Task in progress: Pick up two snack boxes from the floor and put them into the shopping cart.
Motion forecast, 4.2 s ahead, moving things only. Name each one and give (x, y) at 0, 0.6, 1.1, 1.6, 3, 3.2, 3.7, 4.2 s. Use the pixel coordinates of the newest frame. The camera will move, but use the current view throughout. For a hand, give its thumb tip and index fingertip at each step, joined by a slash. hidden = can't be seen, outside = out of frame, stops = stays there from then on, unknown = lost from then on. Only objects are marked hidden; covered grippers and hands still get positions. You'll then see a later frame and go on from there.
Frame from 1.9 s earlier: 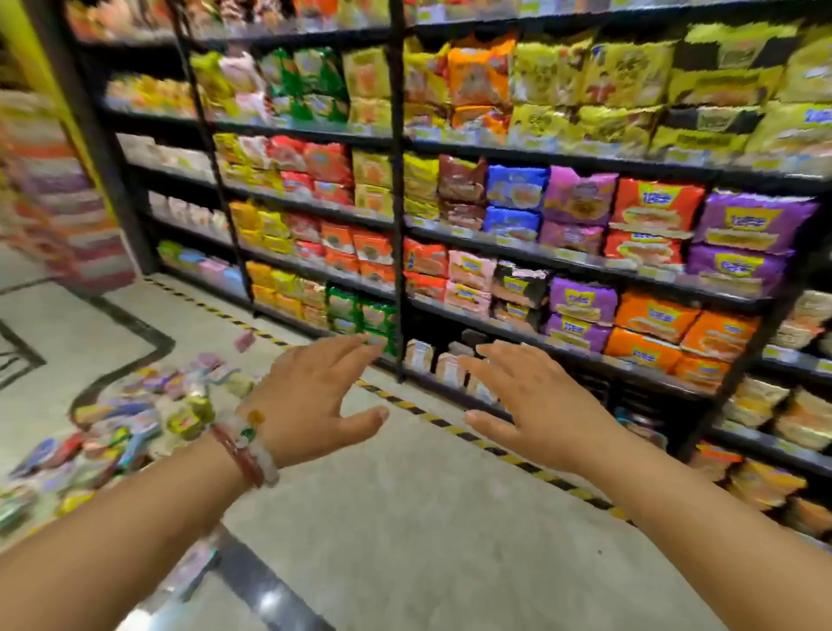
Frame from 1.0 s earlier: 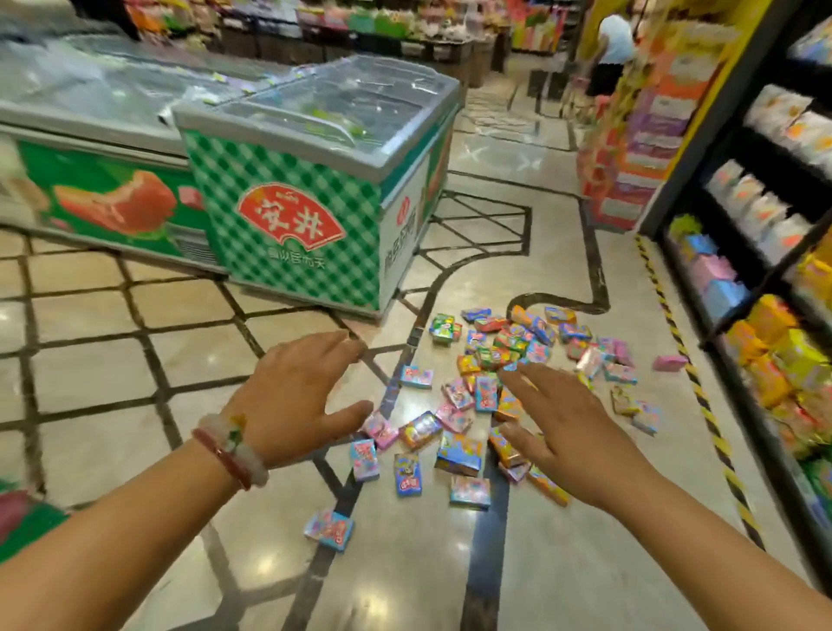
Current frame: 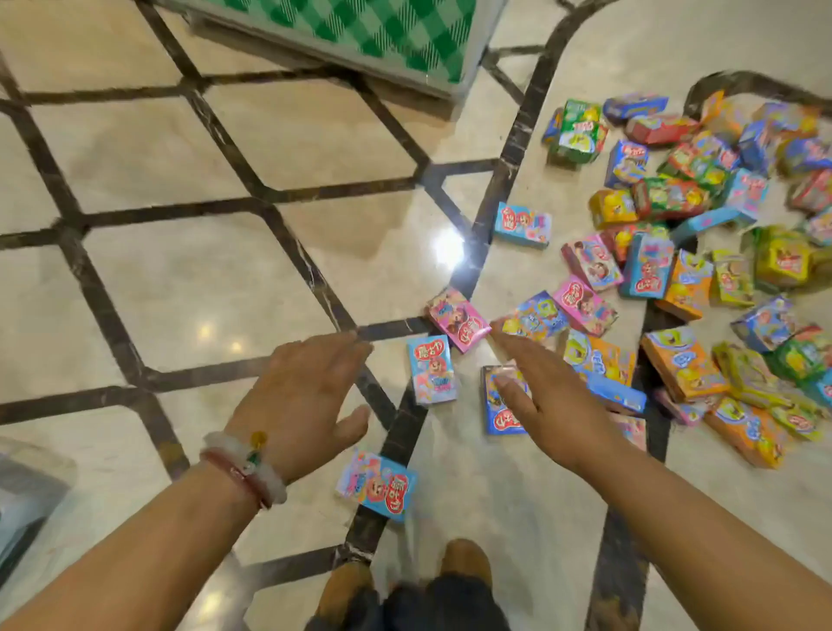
light blue snack box: (377, 484) (390, 488) (377, 419) (391, 345) hidden hidden hidden hidden
light blue snack box: (432, 368) (430, 369) (430, 369) (511, 395) hidden hidden hidden hidden
left hand: (365, 408)/(360, 355) (390, 484)/(400, 447) (384, 413)/(368, 395) (405, 325)/(400, 330) unknown
right hand: (489, 372)/(497, 332) (420, 373)/(439, 359) (425, 364)/(441, 356) (509, 382)/(526, 368) unknown

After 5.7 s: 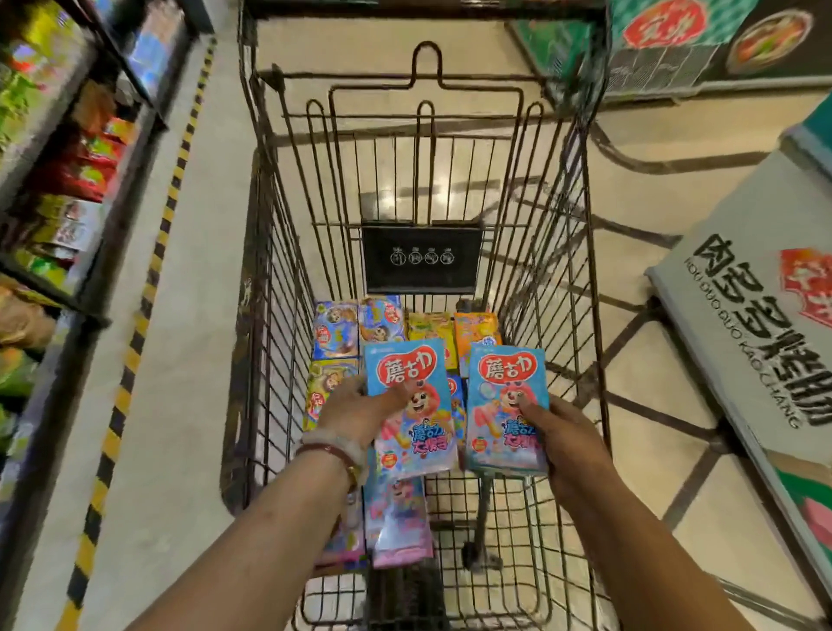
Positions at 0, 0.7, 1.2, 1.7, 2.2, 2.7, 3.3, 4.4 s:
light blue snack box: (411, 407) (438, 336) (427, 330) (424, 324) (411, 326) (411, 326) hidden hidden
light blue snack box: (507, 409) (479, 344) (474, 338) (466, 329) (454, 335) (454, 335) hidden hidden
left hand: (415, 376)/(408, 380) (438, 320)/(411, 295) (442, 337)/(436, 311) (438, 336)/(433, 303) (396, 312)/(382, 285) unknown
right hand: (514, 393)/(510, 392) (488, 330)/(497, 327) (468, 336)/(476, 323) (458, 323)/(468, 305) (407, 308)/(418, 265) unknown

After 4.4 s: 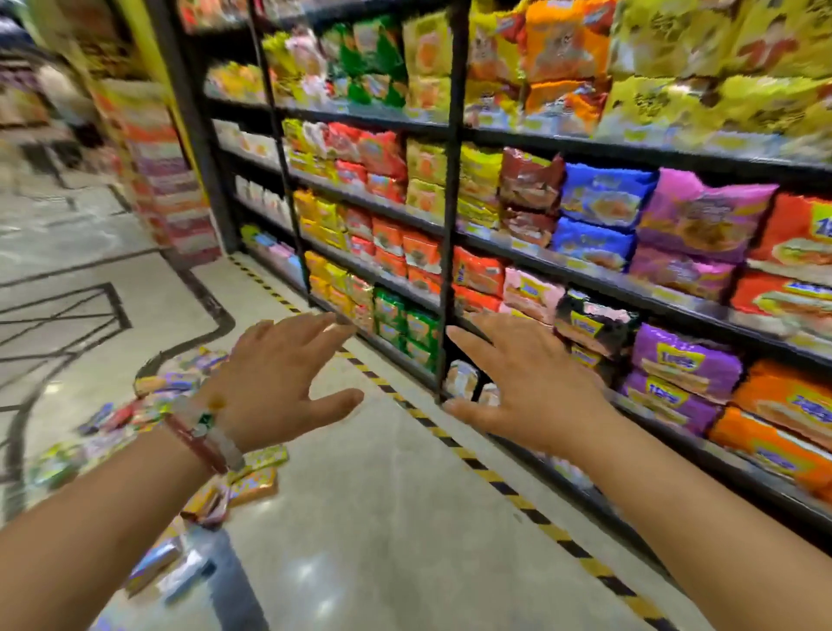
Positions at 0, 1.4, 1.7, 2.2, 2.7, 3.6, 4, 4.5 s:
yellow snack box: hidden (230, 462) (230, 462) (230, 462) (229, 464) (192, 422) (146, 343) (117, 286)
yellow snack box: (266, 458) (266, 458) (266, 458) (266, 458) (258, 460) (240, 405) (205, 325) (184, 276)
left hand: (364, 382)/(343, 332) (155, 297)/(138, 289) (142, 295)/(130, 290) (175, 367)/(165, 365) (225, 457)/(217, 458) (195, 406)/(185, 424) (151, 329)/(135, 346) (124, 282)/(119, 283)
right hand: (432, 392)/(436, 309) (221, 273)/(227, 268) (204, 274)/(212, 274) (215, 362)/(217, 356) (266, 460)/(262, 451) (235, 396)/(235, 395) (198, 315)/(202, 318) (174, 262)/(178, 268)

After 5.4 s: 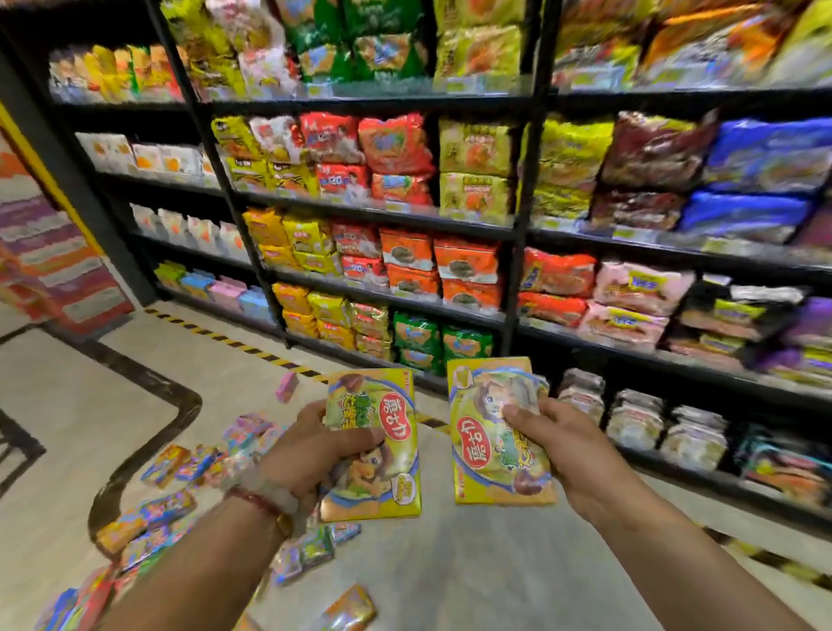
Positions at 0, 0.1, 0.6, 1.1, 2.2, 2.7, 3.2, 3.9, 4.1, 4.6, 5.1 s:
yellow snack box: (370, 444) (454, 439) outside outside hidden hidden hidden hidden hidden hidden hidden
yellow snack box: (499, 431) (594, 444) outside outside hidden hidden hidden hidden hidden hidden hidden
left hand: (400, 433)/(382, 418) (484, 438)/(454, 409) outside outside unknown
right hand: (512, 408)/(507, 408) (599, 420)/(590, 418) outside outside unknown

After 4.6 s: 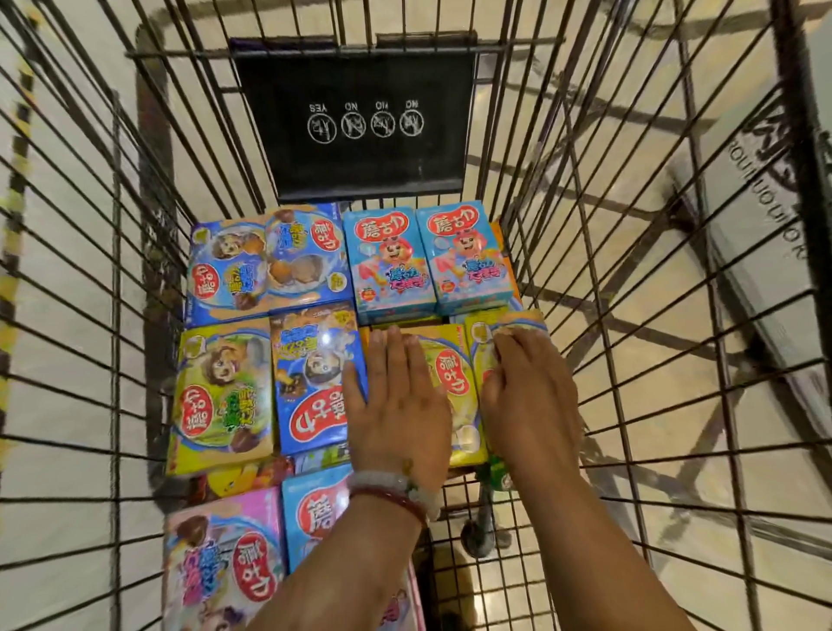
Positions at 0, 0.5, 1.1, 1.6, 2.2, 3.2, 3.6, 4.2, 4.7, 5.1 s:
yellow snack box: (510, 371) (508, 372) (531, 402) (531, 402) (531, 402) hidden hidden hidden hidden hidden
left hand: (433, 388)/(407, 354) (426, 354)/(406, 297) unknown

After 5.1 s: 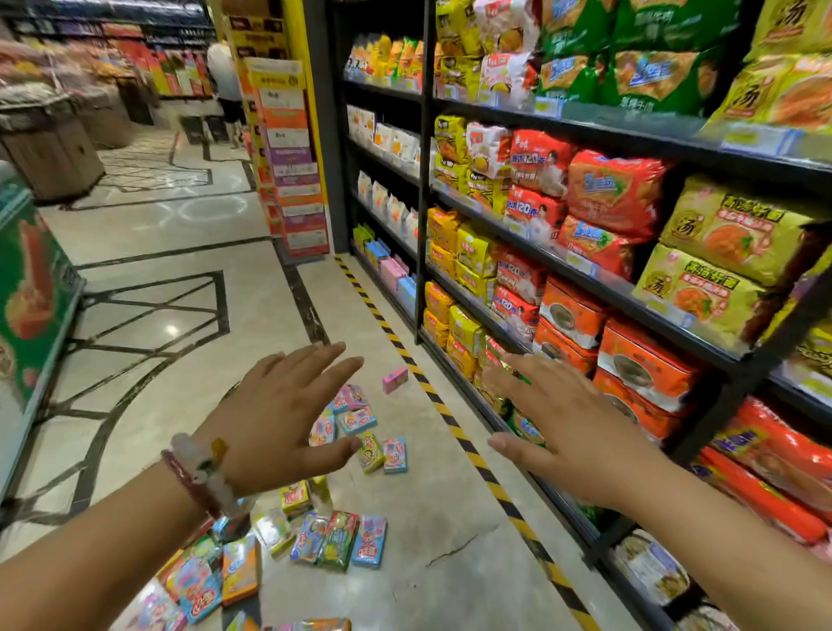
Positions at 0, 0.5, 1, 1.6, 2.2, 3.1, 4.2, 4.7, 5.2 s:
yellow snack box: (369, 450) (369, 450) (369, 450) (369, 450) (368, 448) (361, 409) (339, 290) (449, 325) outside
blue and pink snack box: (394, 454) (394, 454) (394, 454) (394, 454) (393, 455) (399, 399) (406, 299) (534, 362) outside
left hand: (363, 424)/(354, 360) (383, 327)/(368, 295) (368, 290)/(353, 275) (367, 354)/(356, 350) (369, 446)/(353, 452) (363, 408)/(359, 412) (348, 286)/(345, 289) (469, 324)/(468, 329) outside
right hand: (493, 436)/(475, 351) (468, 307)/(447, 276) (418, 266)/(405, 256) (386, 361)/(389, 356) (386, 455)/(401, 453) (400, 399)/(404, 395) (404, 298)/(406, 299) (539, 362)/(550, 366) outside

